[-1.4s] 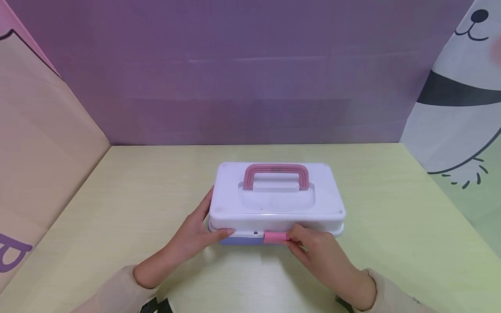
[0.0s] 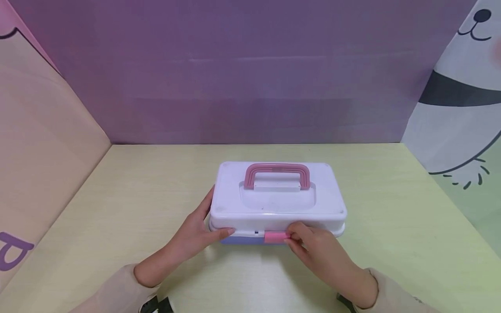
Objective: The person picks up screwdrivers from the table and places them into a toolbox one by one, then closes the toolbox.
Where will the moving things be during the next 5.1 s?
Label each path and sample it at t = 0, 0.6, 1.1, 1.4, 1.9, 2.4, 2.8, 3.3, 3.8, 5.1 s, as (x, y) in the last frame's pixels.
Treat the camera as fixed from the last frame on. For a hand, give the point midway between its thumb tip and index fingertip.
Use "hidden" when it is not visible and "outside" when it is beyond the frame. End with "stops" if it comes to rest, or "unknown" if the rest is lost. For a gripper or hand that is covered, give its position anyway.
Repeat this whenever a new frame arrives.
right hand: (277, 235) (283, 245) (281, 247) (282, 249) (278, 246) (277, 247) (277, 244) (278, 241) (277, 242) (278, 251)

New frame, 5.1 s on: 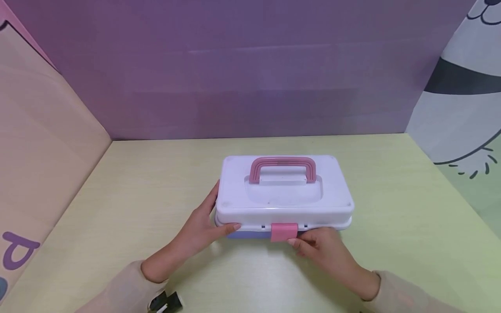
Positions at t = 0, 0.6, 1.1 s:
right hand: (285, 245) (290, 237) (285, 222)

